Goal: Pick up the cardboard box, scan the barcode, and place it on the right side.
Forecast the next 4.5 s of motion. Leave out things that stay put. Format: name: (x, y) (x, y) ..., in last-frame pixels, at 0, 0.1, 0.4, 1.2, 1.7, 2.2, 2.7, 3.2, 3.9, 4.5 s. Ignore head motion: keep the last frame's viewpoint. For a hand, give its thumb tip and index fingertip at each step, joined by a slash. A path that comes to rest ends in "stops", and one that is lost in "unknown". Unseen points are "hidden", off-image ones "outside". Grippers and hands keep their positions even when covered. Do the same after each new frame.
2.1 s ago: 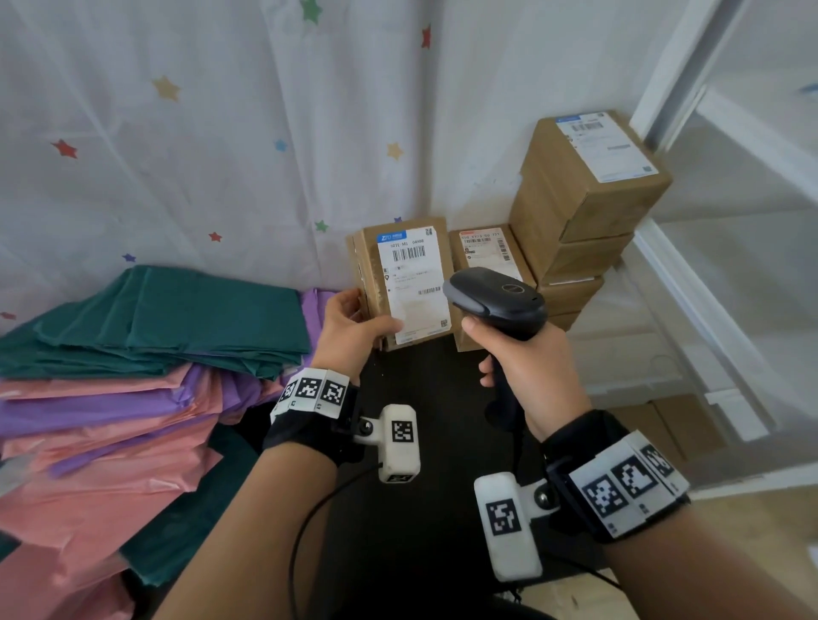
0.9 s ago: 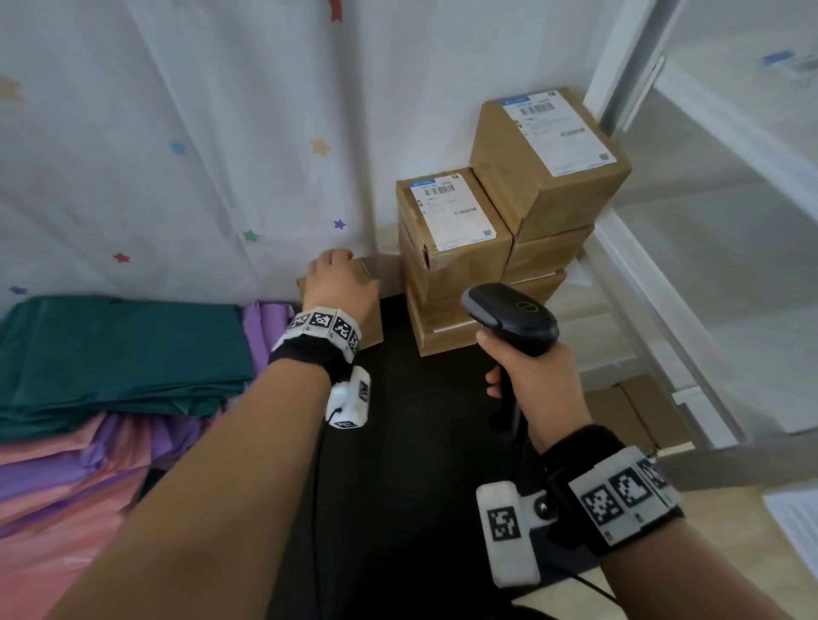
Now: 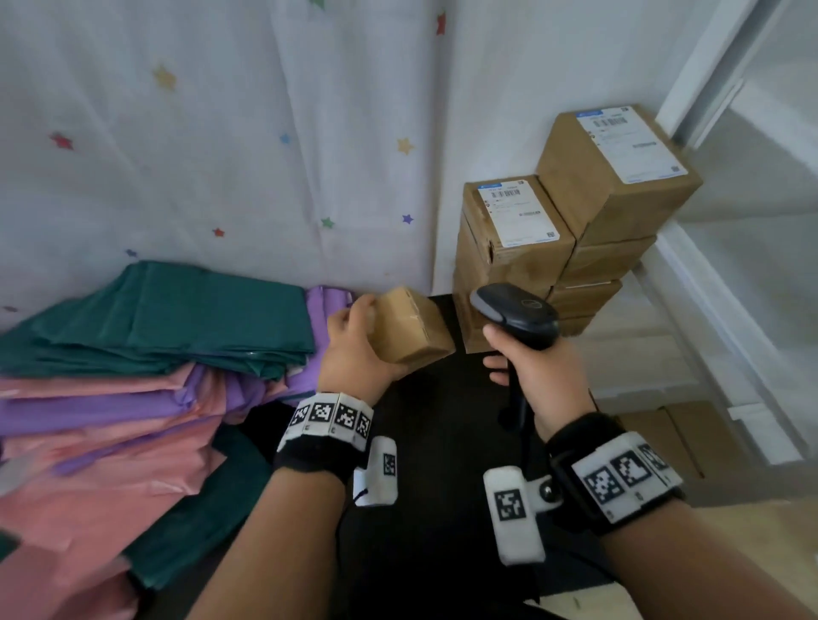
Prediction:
black handheld barcode scanner: (516, 316) (498, 307) (467, 308) (470, 315) (450, 328) (453, 331) (493, 315) (608, 295) (612, 297) (564, 314)
cardboard box with red-marked label: (409, 329) (404, 326) (399, 350) (405, 323) (383, 313) (377, 314) (386, 270) (532, 166) (535, 176) (530, 181)
left hand: (413, 366)/(376, 298) (401, 372)/(370, 297) (415, 366)/(384, 325) (389, 359)/(364, 337) (380, 352)/(336, 319) (377, 353)/(331, 320) (386, 311)/(342, 289) (524, 168)/(500, 193) (540, 187)/(492, 156) (415, 280)/(417, 269)
right hand: (485, 327)/(497, 318) (466, 319)/(478, 308) (432, 316)/(443, 310) (442, 342)/(454, 332) (424, 347)/(438, 334) (426, 347)/(440, 335) (462, 331)/(475, 321) (569, 303)/(587, 301) (580, 306)/(588, 297) (533, 326)/(541, 318)

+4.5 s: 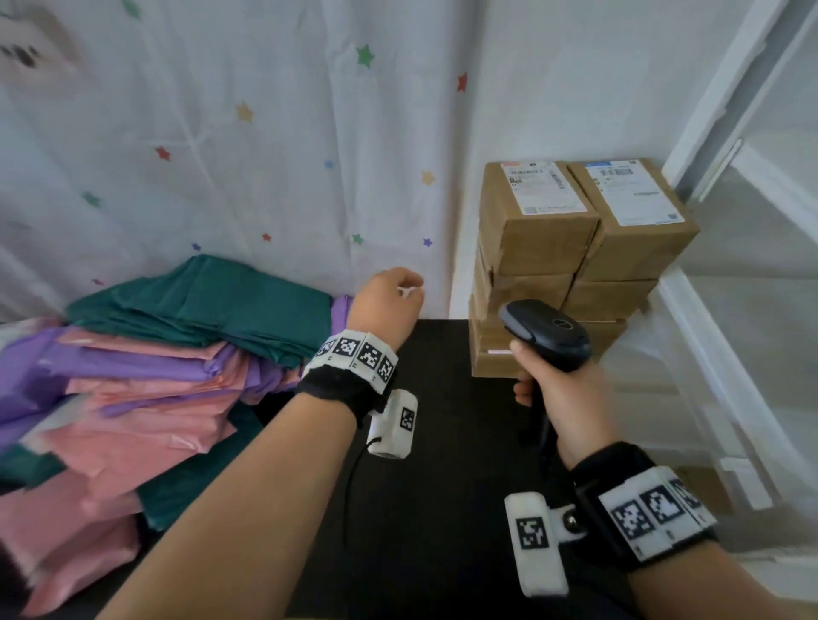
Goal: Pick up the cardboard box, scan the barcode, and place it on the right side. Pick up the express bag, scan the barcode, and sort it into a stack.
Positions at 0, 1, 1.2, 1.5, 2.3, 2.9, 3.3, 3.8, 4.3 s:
black handheld barcode scanner: (547, 335) (378, 342) (390, 339) (410, 331) (446, 330) (484, 359) (471, 387) (432, 396) (439, 390)
green mailer bag with white label: (249, 303) (254, 299) (255, 305) (290, 274) (375, 393) (374, 343) (371, 358) (363, 375) (361, 375)
left hand: (417, 289)/(421, 280) (220, 301)/(231, 298) (227, 311)/(235, 314) (244, 250)/(247, 250) (343, 323)/(348, 325) (368, 383)/(365, 379) (353, 401)/(356, 373) (350, 416)/(354, 394) (351, 414)/(356, 393)
right hand: (516, 342)/(528, 337) (351, 352)/(366, 350) (361, 349)/(376, 345) (377, 348)/(392, 343) (421, 358)/(445, 341) (445, 373)/(464, 368) (436, 393)/(458, 392) (406, 408)/(418, 403) (411, 402)/(425, 397)

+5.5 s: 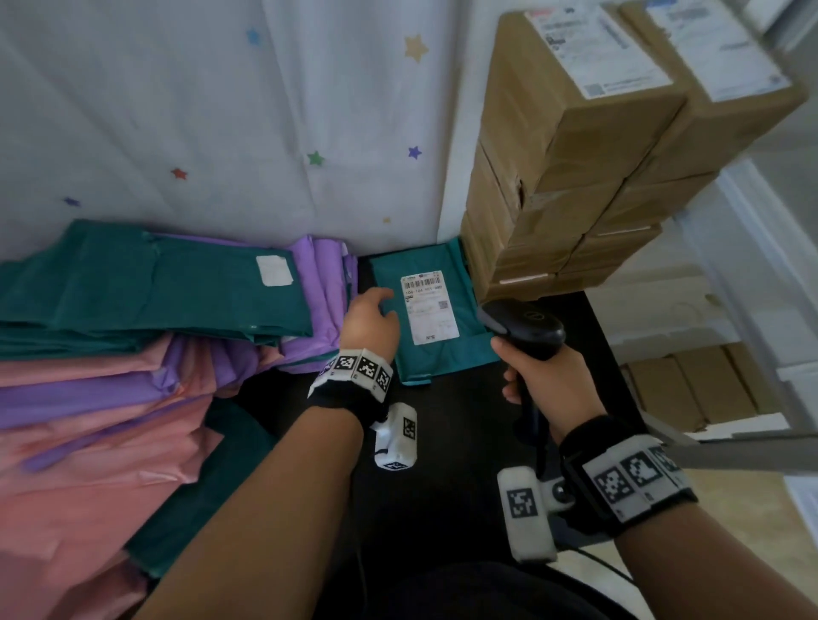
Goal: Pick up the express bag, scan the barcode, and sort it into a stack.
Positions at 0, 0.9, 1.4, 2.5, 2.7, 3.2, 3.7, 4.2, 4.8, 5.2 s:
black handheld barcode scanner: (524, 329) (431, 330) (522, 284) (587, 296) (548, 309) (467, 353) (471, 347) (503, 336) (542, 332) (491, 315)
green mailer bag with white label: (432, 309) (416, 407) stops
green mailer bag with yellow-marked label: (185, 284) (161, 296) (311, 314) (436, 292) (406, 283) (361, 297) (364, 299) (404, 322) (435, 307) (400, 310)
left hand: (385, 311)/(387, 289) (198, 303)/(212, 297) (280, 235)/(285, 228) (415, 349)/(402, 336) (383, 339)/(371, 313) (345, 355)/(340, 329) (343, 353)/(339, 329) (377, 357)/(371, 340) (410, 342)/(384, 322) (342, 312)/(351, 291)
right hand: (492, 339)/(503, 343) (403, 360)/(416, 358) (479, 320)/(491, 315) (526, 328)/(542, 315) (501, 333)/(520, 321) (434, 373)/(450, 362) (437, 370)/(456, 371) (467, 360)/(483, 358) (510, 352)/(526, 348) (463, 339)/(474, 335)

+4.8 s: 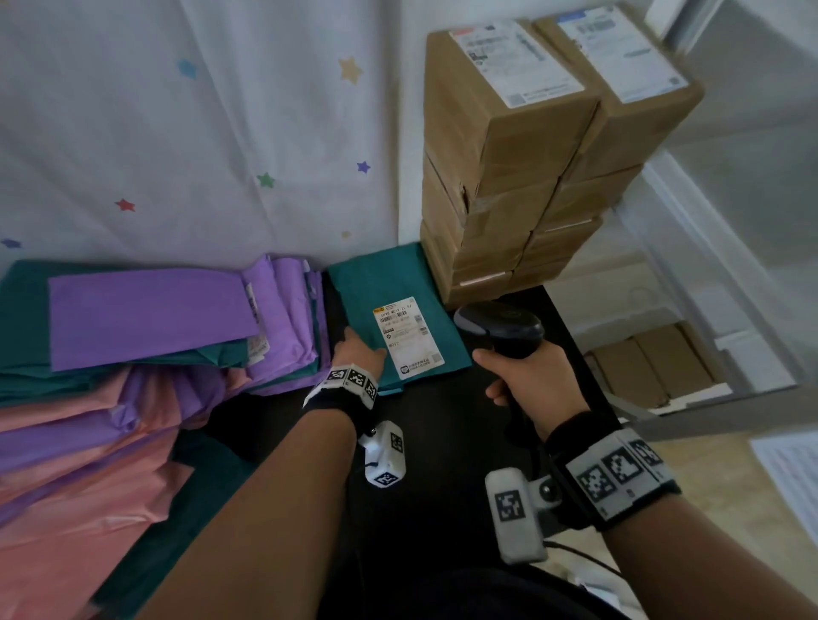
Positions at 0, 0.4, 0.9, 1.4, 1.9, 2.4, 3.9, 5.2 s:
black handheld barcode scanner: (500, 327) (450, 316) (361, 326) (381, 326) (455, 297) (460, 292) (436, 318) (498, 299)
green mailer bag with yellow-marked label: (397, 314) (402, 367) stops
small purple mailer bag: (151, 316) (151, 316) (143, 316) (180, 260) (318, 331) (371, 383) (329, 319) (390, 289)
left hand: (379, 351)/(352, 334) (306, 328)/(314, 306) (141, 354)/(153, 327) (115, 265)/(123, 253) (255, 296)/(270, 292) (302, 319)/(284, 280) (327, 357)/(320, 357) (364, 323)/(347, 309)
right hand: (473, 350)/(487, 344) (426, 342)/(436, 337) (343, 361)/(352, 355) (355, 353)/(369, 345) (423, 329)/(433, 326) (451, 338)/(455, 329) (404, 347)/(418, 324) (471, 317)/(484, 311)

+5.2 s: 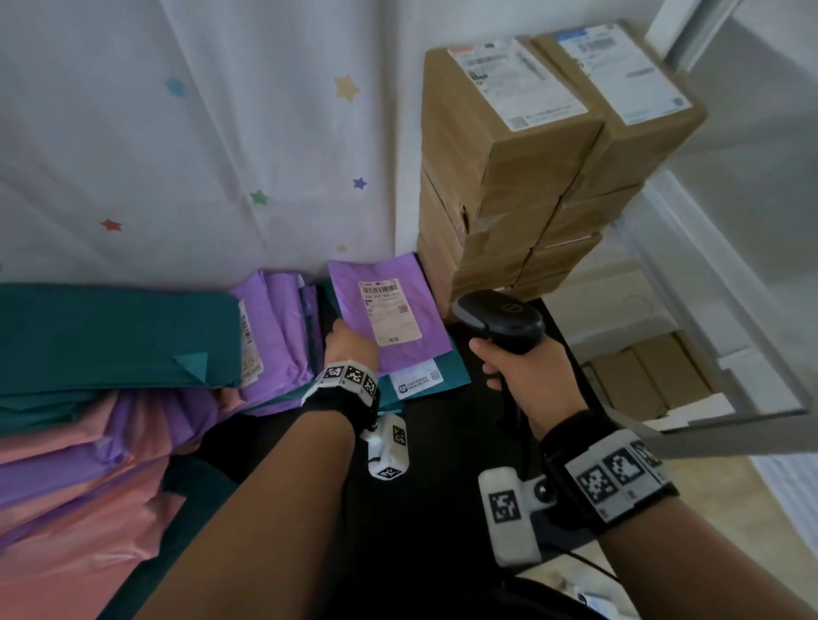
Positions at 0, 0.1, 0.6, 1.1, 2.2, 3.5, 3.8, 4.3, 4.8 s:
black handheld barcode scanner: (500, 320) (493, 319) (387, 339) (345, 350) (428, 317) (430, 353) (410, 369) (416, 366) (450, 360)
small purple mailer bag: (389, 311) (386, 315) (345, 338) stops
green mailer bag with yellow-marked label: (115, 335) (115, 335) (115, 335) (103, 327) (315, 409) (317, 296) (313, 305) (310, 313) (352, 335)
left hand: (361, 341)/(343, 326) (352, 346)/(333, 321) (163, 372)/(174, 344) (108, 365)/(116, 358) (327, 356)/(335, 349) (301, 391)/(301, 362) (303, 393)/(304, 369) (300, 395)/(299, 369) (332, 393)/(327, 374)
right hand: (472, 338)/(485, 332) (464, 333)/(478, 336) (368, 379)/(382, 373) (326, 389)/(342, 381) (412, 371)/(420, 351) (401, 383)/(414, 374) (383, 402)/(395, 387) (389, 400)/(402, 382) (422, 387)/(436, 375)

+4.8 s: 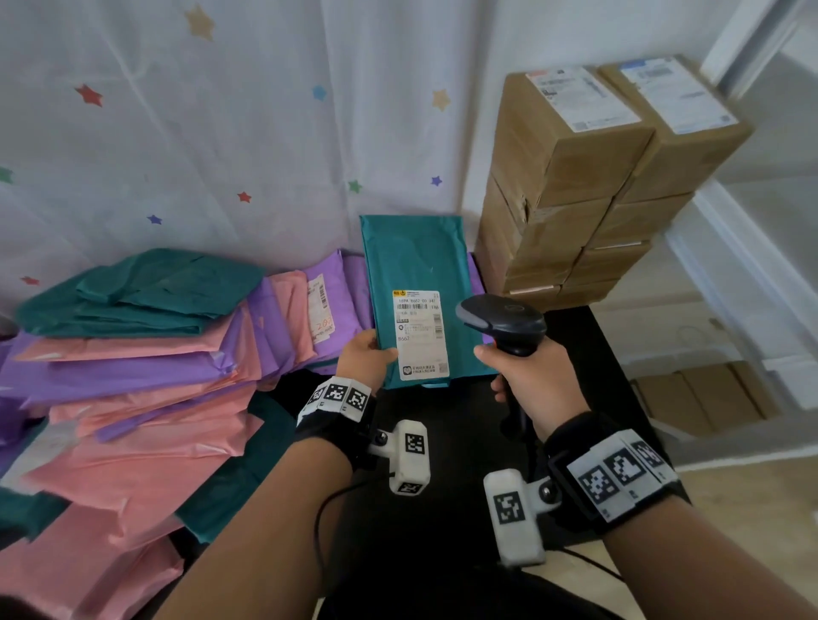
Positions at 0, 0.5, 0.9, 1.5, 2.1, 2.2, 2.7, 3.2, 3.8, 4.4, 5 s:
black handheld barcode scanner: (502, 322) (541, 329) (494, 306) (366, 307) (438, 288) (463, 287) (530, 288) (479, 307) (488, 331) (477, 329) (482, 320)
green mailer bag with yellow-marked label: (419, 297) (452, 307) (424, 326) stops
green mailer bag with red-marked label: (160, 286) (160, 286) (160, 286) (180, 276) (345, 265) (356, 275) (439, 322) (443, 369) (390, 318) (390, 297) (392, 298)
left hand: (393, 352)/(389, 338) (423, 346)/(408, 336) (368, 314)/(373, 303) (207, 299)/(205, 293) (236, 236)/(249, 256) (261, 257)/(273, 280) (373, 351)/(373, 332) (390, 325)/(398, 304) (350, 347)/(354, 340) (354, 342)/(357, 330) (355, 341)/(357, 328)
right hand: (476, 343)/(489, 335) (518, 348)/(529, 341) (472, 330)/(482, 324) (349, 336)/(358, 332) (405, 321)/(420, 307) (423, 316)/(442, 301) (488, 321)/(515, 308) (474, 339)/(489, 301) (460, 359)/(472, 344) (449, 353)/(462, 347) (454, 346)/(462, 338)

